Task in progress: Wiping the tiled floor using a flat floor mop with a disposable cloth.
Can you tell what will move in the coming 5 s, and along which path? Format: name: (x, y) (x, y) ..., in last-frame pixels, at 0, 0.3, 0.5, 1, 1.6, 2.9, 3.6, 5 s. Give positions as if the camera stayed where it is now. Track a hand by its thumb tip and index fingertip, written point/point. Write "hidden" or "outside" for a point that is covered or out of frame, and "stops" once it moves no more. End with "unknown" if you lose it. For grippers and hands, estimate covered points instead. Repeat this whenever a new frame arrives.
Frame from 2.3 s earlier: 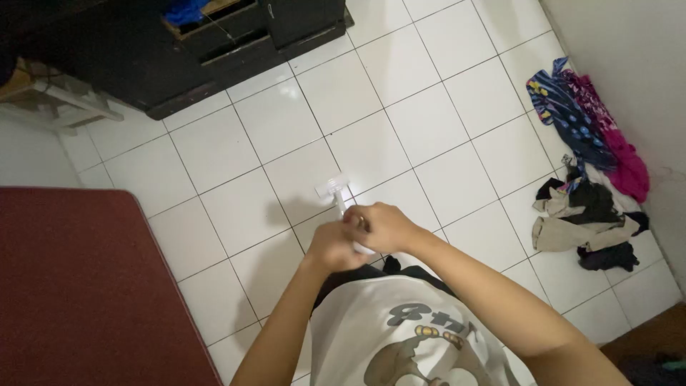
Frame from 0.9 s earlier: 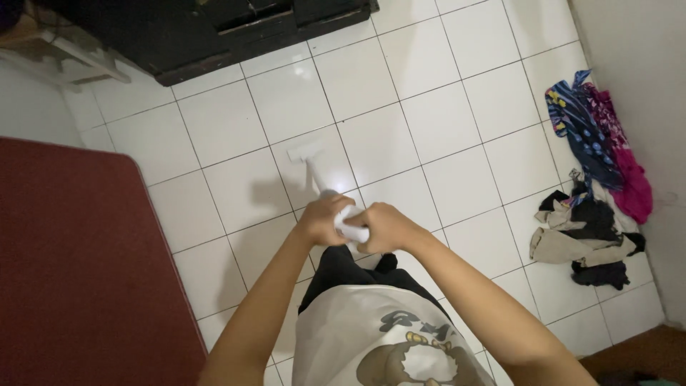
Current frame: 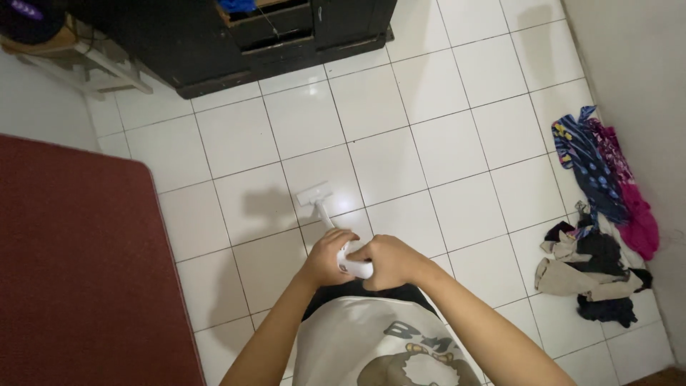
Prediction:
white stick mop with flat head: (330, 225) (324, 200) (327, 225) (317, 208) (335, 216) (320, 204) (290, 206) (262, 146)
left hand: (353, 272)/(357, 239) (352, 237)/(354, 210) (363, 258)/(363, 230) (346, 247)/(347, 218) (370, 257)/(363, 227) (378, 214)/(352, 190) (351, 206)/(321, 188) (320, 152)/(285, 141)
right hand: (373, 281)/(355, 268) (371, 250)/(350, 232) (380, 268)/(357, 246) (365, 261)/(343, 240) (388, 263)/(359, 247) (393, 202)/(374, 212) (354, 203)/(344, 204) (301, 143)/(286, 133)

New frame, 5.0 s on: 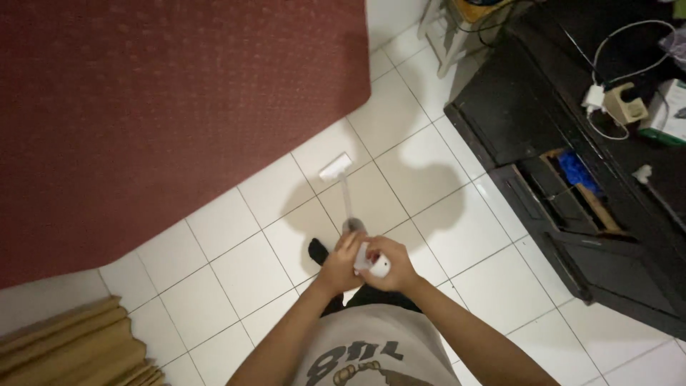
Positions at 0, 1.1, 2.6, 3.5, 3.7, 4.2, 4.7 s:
white stick mop with flat head: (352, 222) (369, 205) (379, 254) (373, 272) (372, 273) (399, 305) (403, 336)
left hand: (363, 272)/(364, 235) (374, 254)/(374, 216) (401, 308)/(399, 267) (394, 327)/(394, 282) (386, 325)/(385, 283) (427, 357)/(420, 314) outside/(430, 345)
right hand: (363, 271)/(368, 254) (375, 235)/(390, 238) (410, 283)/(416, 293) (405, 303)/(412, 314) (388, 300)/(400, 307) (429, 332)/(442, 336) (431, 344)/(434, 349)

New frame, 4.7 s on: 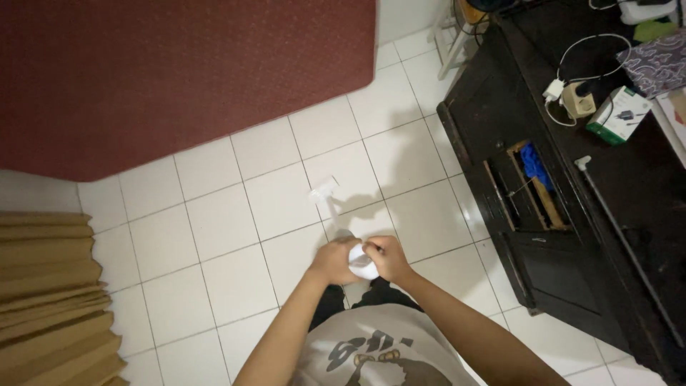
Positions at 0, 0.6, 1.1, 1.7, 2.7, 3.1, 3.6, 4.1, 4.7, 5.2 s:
white stick mop with flat head: (341, 233) (322, 249) (287, 244) (232, 206) (162, 151) (153, 122) (142, 119) (96, 144) (134, 85) (126, 71)
left hand: (363, 278)/(363, 244) (348, 295)/(346, 256) (305, 294)/(314, 258) (247, 257)/(258, 220) (189, 197)/(196, 175) (157, 174)/(185, 142) (140, 168)/(169, 145) (77, 190)/(124, 195) (104, 120)/(137, 93) (93, 97)/(130, 83)
right hand: (365, 246)/(367, 252) (356, 255)/(362, 266) (318, 249)/(326, 267) (260, 220)/(264, 235) (179, 182)/(197, 156) (169, 149)/(181, 133) (140, 153)/(150, 136) (55, 187)/(79, 186) (76, 104)/(98, 103) (58, 77)/(84, 82)

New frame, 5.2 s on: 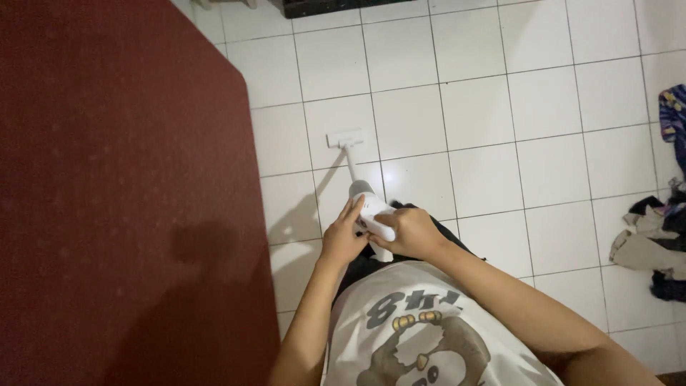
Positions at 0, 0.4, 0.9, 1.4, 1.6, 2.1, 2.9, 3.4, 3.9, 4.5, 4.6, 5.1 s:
white stick mop with flat head: (358, 187) (344, 130) (357, 83) (355, 66) (363, 66) (377, 38) (418, 41) (417, 36) (418, 46) (420, 48) (425, 39) (442, 63)
left hand: (369, 235)/(362, 194) (350, 195)/(348, 161) (358, 148)/(355, 115) (354, 127)/(358, 102) (358, 124)/(359, 109) (383, 99)/(392, 81) (444, 97)/(442, 79) (438, 91)/(436, 77) (438, 100)/(438, 86) (441, 103)/(439, 88) (449, 88)/(448, 72) (469, 99)/(463, 87)
right hand: (372, 238)/(375, 219) (356, 184)/(356, 168) (364, 133)/(365, 123) (359, 121)/(360, 109) (368, 119)/(367, 104) (393, 68)/(397, 80) (445, 71)/(446, 82) (436, 69)/(437, 74) (438, 75)/(433, 81) (440, 80)/(438, 87) (444, 69)/(442, 75) (460, 81)/(466, 90)

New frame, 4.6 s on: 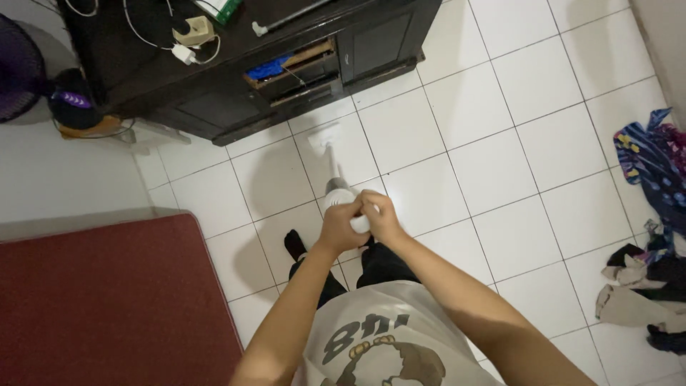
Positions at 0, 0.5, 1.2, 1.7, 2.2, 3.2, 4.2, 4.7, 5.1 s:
white stick mop with flat head: (337, 184) (353, 214) (361, 212) (360, 195) (355, 181) (376, 212) (414, 157) (430, 162) (442, 185)
left hand: (371, 228)/(366, 212) (387, 248)/(378, 237) (393, 254)/(384, 245) (387, 246)/(384, 227) (382, 230)/(379, 219) (407, 260)/(404, 247) (442, 209)/(442, 193) (457, 213)/(458, 199) (479, 234)/(476, 219)
right hand: (364, 207)/(363, 212) (376, 227)/(385, 233) (381, 232)/(388, 240) (376, 218)/(379, 227) (374, 209)/(379, 214) (399, 236)/(406, 246) (439, 187)/(439, 193) (445, 192)/(449, 198) (460, 209)/(468, 218)

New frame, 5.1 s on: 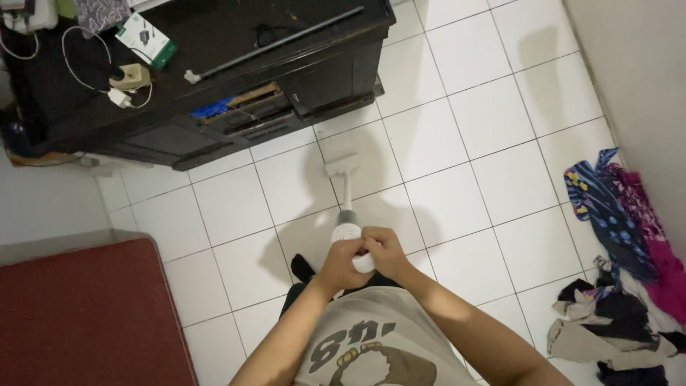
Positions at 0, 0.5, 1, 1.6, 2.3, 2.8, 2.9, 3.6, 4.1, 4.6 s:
white stick mop with flat head: (346, 216) (347, 217) (344, 201) (343, 199) (347, 210) (345, 205) (348, 212) (364, 242) (361, 239) (373, 252)
left hand: (374, 266)/(372, 251) (375, 267)/(375, 250) (375, 253)/(373, 234) (376, 247)/(373, 232) (378, 265)/(376, 249) (376, 259)/(372, 247) (381, 264)/(373, 252) (401, 297)/(393, 281) (403, 287)/(393, 276) (423, 300)/(412, 285)
right hand: (365, 239)/(373, 248) (366, 241)/(371, 249) (364, 226)/(368, 234) (365, 221)/(367, 229) (371, 235)/(373, 245) (371, 235)/(372, 240) (375, 238)/(375, 246) (396, 258)/(391, 272) (403, 258)/(400, 265) (411, 272)/(397, 258)

